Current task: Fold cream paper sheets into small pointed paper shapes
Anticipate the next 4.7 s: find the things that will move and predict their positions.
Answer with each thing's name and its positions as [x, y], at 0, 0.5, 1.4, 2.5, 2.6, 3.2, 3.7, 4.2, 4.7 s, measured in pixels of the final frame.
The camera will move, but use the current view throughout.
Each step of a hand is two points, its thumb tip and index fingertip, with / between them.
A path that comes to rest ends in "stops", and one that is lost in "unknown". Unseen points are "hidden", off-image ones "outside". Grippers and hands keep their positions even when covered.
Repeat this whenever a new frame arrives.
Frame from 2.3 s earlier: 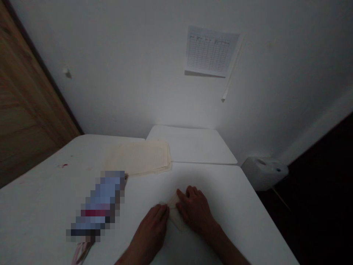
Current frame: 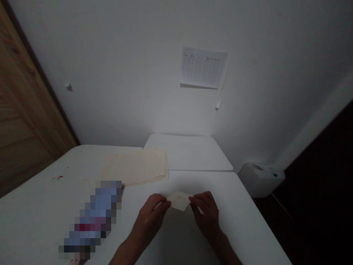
small folded cream paper: [179, 201] [175, 213] [174, 214] [176, 213] [176, 213] [176, 212] [176, 217] stops
left hand: [165, 206]/[171, 205] [154, 223]/[169, 216] [156, 227]/[166, 217] [163, 211]/[167, 208] [163, 211]/[168, 205] [162, 211]/[165, 204] [162, 209]/[165, 216] [157, 215]/[165, 217] [158, 211]/[162, 218]
right hand: [192, 202]/[188, 201] [188, 217]/[181, 219] [186, 217]/[180, 214] [185, 211]/[187, 205] [186, 211]/[187, 206] [187, 210]/[185, 205] [191, 206]/[187, 209] [193, 209]/[187, 210] [192, 206]/[187, 208]

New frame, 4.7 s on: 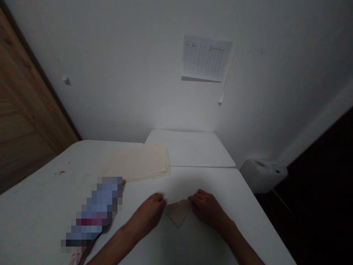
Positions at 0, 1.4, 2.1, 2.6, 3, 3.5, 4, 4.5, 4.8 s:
small folded cream paper: [178, 211] [185, 210] stops
left hand: [160, 207]/[163, 213] [179, 228]/[184, 215] stops
right hand: [194, 203]/[189, 204] [197, 205]/[191, 204] [194, 216]/[187, 209] [194, 216]/[187, 207] [194, 216]/[187, 207] [194, 217]/[185, 208] [194, 218]/[185, 205] [195, 216]/[188, 205] [196, 214]/[192, 204]

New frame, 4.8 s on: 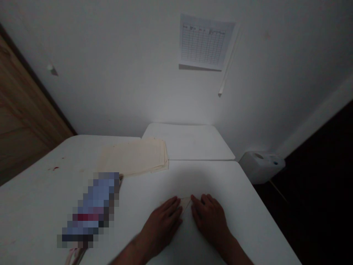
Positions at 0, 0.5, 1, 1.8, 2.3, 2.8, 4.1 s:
small folded cream paper: [185, 204] [183, 205] [177, 209] [176, 208] [179, 209] stops
left hand: [180, 219]/[185, 210] [168, 220]/[183, 209] [160, 223]/[173, 209] [161, 223]/[175, 208] [163, 222]/[177, 209] [164, 223]/[177, 208] [170, 215]/[180, 210]
right hand: [195, 206]/[191, 197] [190, 202]/[187, 201] [186, 204]/[181, 204] [180, 217]/[176, 203] [179, 216]/[175, 202] [179, 216]/[176, 201] [185, 212]/[180, 206]

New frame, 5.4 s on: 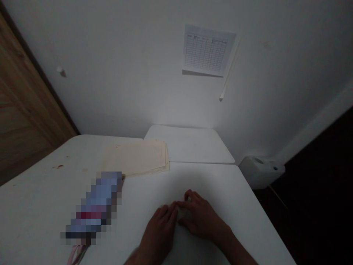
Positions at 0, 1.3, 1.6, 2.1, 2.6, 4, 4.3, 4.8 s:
small folded cream paper: [180, 212] [177, 210] [180, 211] [180, 208] [178, 204] [174, 192] [171, 197] [171, 198]
left hand: [166, 225]/[177, 211] [160, 231]/[174, 212] [168, 227]/[175, 212] [168, 213]/[174, 203] [166, 205]/[170, 202] [169, 196]/[168, 204] [167, 196]/[170, 203] [167, 196]/[168, 207]
right hand: [182, 224]/[175, 206] [183, 221]/[179, 204] [194, 212]/[191, 201] [190, 203]/[189, 196] [184, 191]/[182, 184] [178, 198]/[175, 196] [179, 197]/[175, 200] [179, 195]/[173, 195]

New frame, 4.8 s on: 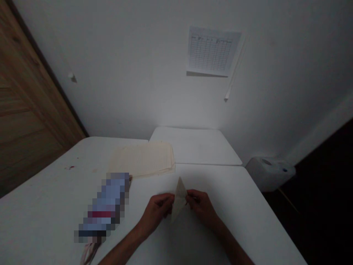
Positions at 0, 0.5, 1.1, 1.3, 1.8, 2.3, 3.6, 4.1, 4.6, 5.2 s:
small folded cream paper: [179, 199] [176, 201] [179, 203] [180, 202] [179, 204] [178, 207] [179, 204] stops
left hand: [174, 198]/[176, 209] [176, 200]/[176, 202] [178, 205]/[178, 206] [176, 201]/[177, 202] [176, 203]/[177, 201] [169, 202]/[178, 194] [169, 209]/[183, 205] [178, 210]/[182, 210] [177, 215]/[182, 206] [178, 214]/[182, 208]
right hand: [186, 197]/[180, 196] [184, 196]/[184, 194] [181, 204]/[183, 195] [183, 201]/[183, 192] [184, 201]/[181, 192] [186, 201]/[180, 197] [188, 207]/[179, 206] [184, 209]/[179, 209] [184, 209]/[179, 207] [185, 205]/[181, 207]

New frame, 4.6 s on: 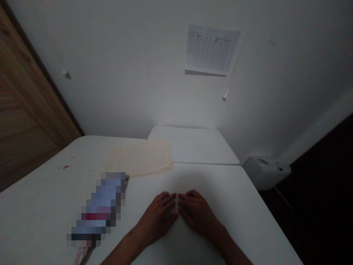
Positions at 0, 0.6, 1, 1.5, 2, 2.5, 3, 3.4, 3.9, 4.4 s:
left hand: [174, 215]/[179, 206] [176, 214]/[180, 208] [176, 214]/[180, 208] [174, 214]/[178, 207] [173, 213]/[176, 207] [168, 217]/[176, 207] [164, 224]/[172, 210] [172, 229]/[182, 207] [174, 244]/[186, 219] [169, 234]/[180, 221]
right hand: [182, 209]/[177, 207] [183, 205]/[178, 207] [183, 206]/[179, 208] [191, 211]/[186, 209] [179, 196]/[175, 195] stops

